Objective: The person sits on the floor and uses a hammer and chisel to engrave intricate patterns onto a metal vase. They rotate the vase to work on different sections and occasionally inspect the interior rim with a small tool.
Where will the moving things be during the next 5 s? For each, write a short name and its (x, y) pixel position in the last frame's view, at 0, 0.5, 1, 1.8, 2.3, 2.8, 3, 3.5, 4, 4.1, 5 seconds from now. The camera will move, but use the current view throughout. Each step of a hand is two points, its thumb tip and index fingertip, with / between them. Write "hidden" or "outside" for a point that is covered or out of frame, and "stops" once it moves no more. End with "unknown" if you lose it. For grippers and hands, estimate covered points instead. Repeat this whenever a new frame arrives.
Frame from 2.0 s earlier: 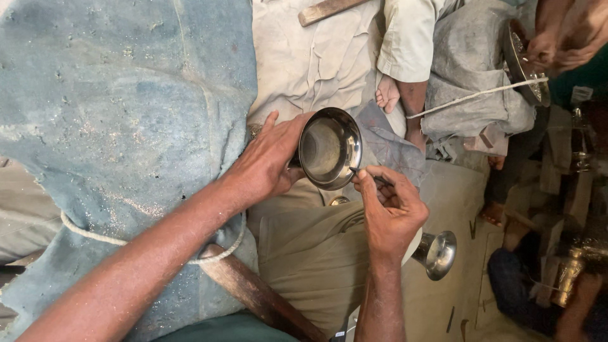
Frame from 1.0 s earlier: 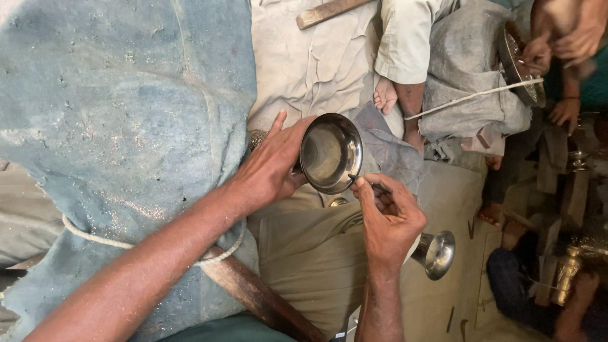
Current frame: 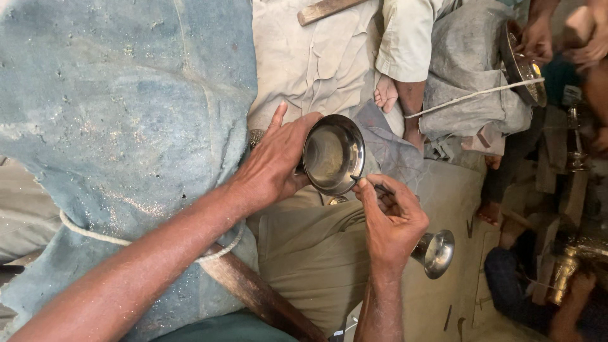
engraved metal vase: (313, 154) (315, 157) (316, 158) (317, 164) (317, 164) (318, 165) stops
small chisel with yellow band: (372, 185) (375, 190) (375, 192) (377, 199) (377, 199) (376, 203) (377, 206) (377, 206) (378, 210) (379, 211) (378, 217)
left hand: (307, 180)/(318, 113) (309, 183)/(322, 117) (309, 183)/(321, 116) (313, 191)/(334, 121) (315, 188)/(330, 124) (320, 181)/(330, 123) (317, 192)/(340, 126) (314, 190)/(335, 127) (319, 195)/(329, 134) (320, 196)/(330, 135) (324, 191)/(332, 129)
right hand: (365, 183)/(372, 175) (367, 186)/(373, 179) (368, 189)/(375, 181) (368, 194)/(376, 186) (369, 195)/(375, 188) (368, 200)/(375, 192) (369, 201)/(375, 193) (369, 203)/(376, 196) (370, 206)/(378, 199) (371, 207)/(378, 199) (372, 214)/(381, 205)

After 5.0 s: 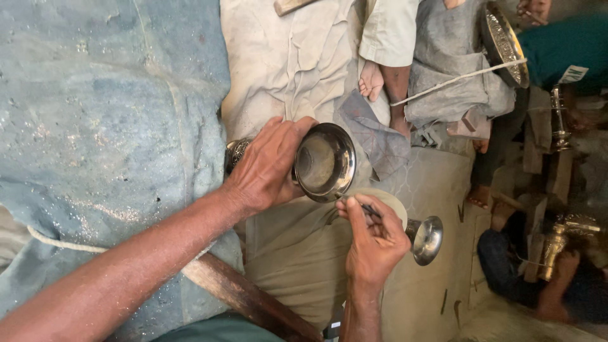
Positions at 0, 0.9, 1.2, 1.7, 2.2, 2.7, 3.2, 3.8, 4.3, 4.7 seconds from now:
engraved metal vase: (303, 161) (332, 34) (319, 47) (351, 74) (369, 99) (353, 105) stops
engraved metal vase: (419, 237) (398, 230) (407, 194) (375, 180) (322, 168) (326, 176) (313, 170) (314, 174) stops
small chisel with yellow band: (363, 207) (427, 247) (460, 208) (422, 208) (346, 184) (411, 170) (385, 176) (384, 171) (384, 184) (380, 201)
left hand: (307, 184)/(310, 120) (337, 52)/outside (321, 60)/(329, 36) (365, 96)/(369, 79) (372, 113)/(382, 102) (323, 143)/(355, 124) (300, 192)/(316, 134) (303, 194)/(322, 150) (311, 200)/(321, 141) (312, 201)/(323, 145)
right hand: (356, 204)/(365, 194) (415, 235)/(429, 239) (446, 194)/(461, 202) (410, 183)/(424, 200) (341, 171)/(352, 175) (391, 174)/(412, 164) (373, 173)/(385, 164) (368, 169)/(374, 161) (368, 181)/(375, 173) (364, 195)/(372, 187)

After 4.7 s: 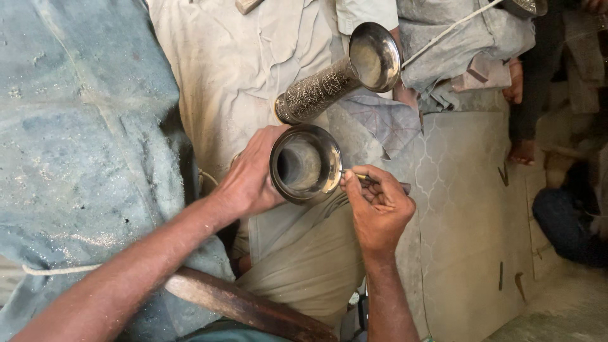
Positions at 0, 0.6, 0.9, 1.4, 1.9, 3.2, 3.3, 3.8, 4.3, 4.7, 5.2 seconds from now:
small chisel with yellow band: (369, 179) (368, 186) (367, 189) (365, 192) (364, 192) (363, 196) (363, 196) (363, 185) (366, 184) (366, 183) (366, 190)
left hand: (297, 192)/(292, 132) (296, 190)/(292, 128) (292, 186)/(295, 126) (291, 184)/(295, 126) (293, 187)/(291, 125) (293, 188)/(292, 126) (292, 185)/(292, 125) (284, 187)/(300, 129) (290, 188)/(303, 131) (294, 188)/(301, 131) (294, 192)/(290, 132)
right hand: (350, 176)/(358, 166) (350, 182)/(356, 173) (350, 184)/(356, 175) (348, 187)/(354, 178) (346, 189)/(352, 179) (346, 191)/(351, 183) (348, 192)/(354, 183) (350, 184)/(362, 171) (353, 183)/(362, 172) (353, 182)/(360, 173) (353, 188)/(360, 178)

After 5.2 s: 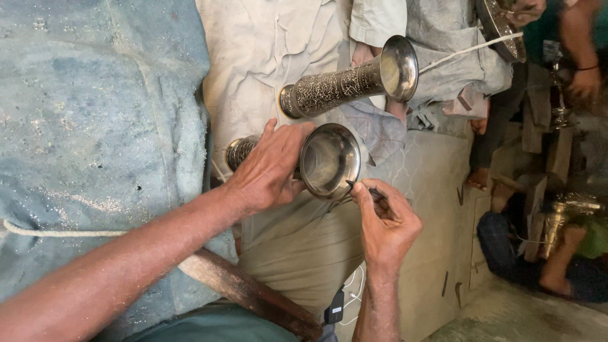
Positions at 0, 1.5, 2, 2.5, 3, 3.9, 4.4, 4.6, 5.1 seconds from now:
small chisel with yellow band: (371, 191) (367, 199) (367, 199) (367, 199) (368, 201) (368, 204) (368, 205) stops
left hand: (300, 184)/(310, 125) (303, 184)/(325, 123) (302, 184)/(325, 122) (304, 186)/(327, 124) (300, 188)/(328, 125) (314, 187)/(322, 125) (301, 190)/(327, 129) (303, 193)/(326, 134) (302, 194)/(323, 134)
right hand: (360, 188)/(367, 180) (357, 195)/(362, 187) (357, 195)/(362, 189) (357, 196)/(362, 187) (359, 196)/(365, 188) (358, 198)/(363, 192) (359, 199)/(366, 191) (360, 200)/(369, 192) (358, 203)/(365, 195)

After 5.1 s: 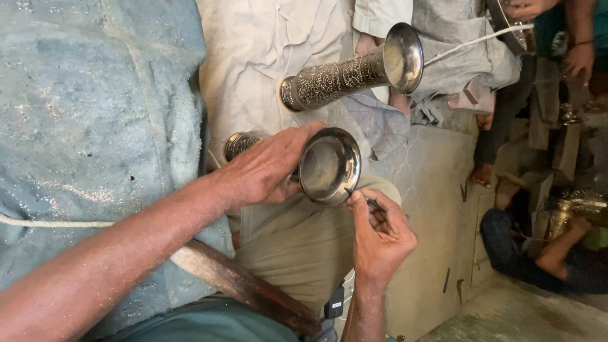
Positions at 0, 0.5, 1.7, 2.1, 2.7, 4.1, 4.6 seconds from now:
engraved metal vase: (304, 162) (302, 162) (303, 169) (302, 172) (303, 173) (101, 121) (82, 156)
small chisel with yellow band: (369, 201) (365, 205) (366, 214) (369, 215) (365, 222) hidden (246, 218)
left hand: (301, 187)/(323, 124) (304, 185)/(316, 119) (301, 192)/(327, 131) (301, 200)/(326, 135) (300, 199)/(331, 138) outside (107, 92)/outside
right hand: (358, 196)/(365, 188) (354, 199)/(361, 191) (355, 208)/(363, 200) (357, 210)/(365, 203) (354, 216)/(364, 208) (248, 262)/(266, 249) (219, 204)/(229, 190)

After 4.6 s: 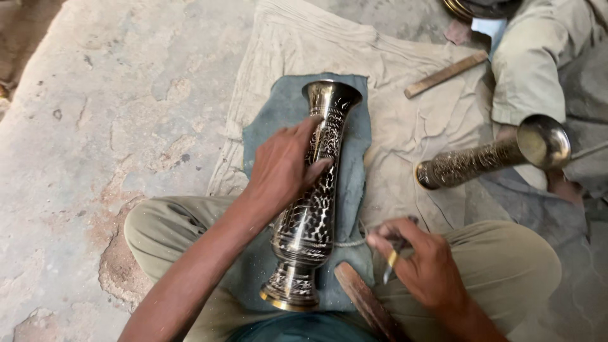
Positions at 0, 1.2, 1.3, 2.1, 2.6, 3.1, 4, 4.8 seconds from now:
engraved metal vase: (312, 195) (379, 132) (403, 116) (305, 212) (294, 220) (289, 216) (279, 228) (279, 228)
small chisel with yellow band: (392, 256) (414, 171) (429, 170) (331, 216) (320, 213) (308, 221) (351, 196) (348, 175)
white cord loop: (347, 244) (318, 239) (317, 239) (331, 262) (314, 248) (297, 247) (291, 239) (300, 185)
left hand: (329, 164)/(318, 113) (305, 239)/(294, 226) (300, 247)/(284, 234) (317, 262)/(302, 251) (306, 257)/(297, 235) (287, 255)/(288, 235) (261, 194)/(246, 143) (293, 164)/(252, 92)
right hand: (374, 241)/(382, 233) (369, 170)/(371, 130) (376, 164)/(400, 112) (305, 222)/(302, 204) (295, 221)/(297, 202) (287, 231)/(313, 208) (324, 198)/(344, 185) (335, 173)/(352, 167)

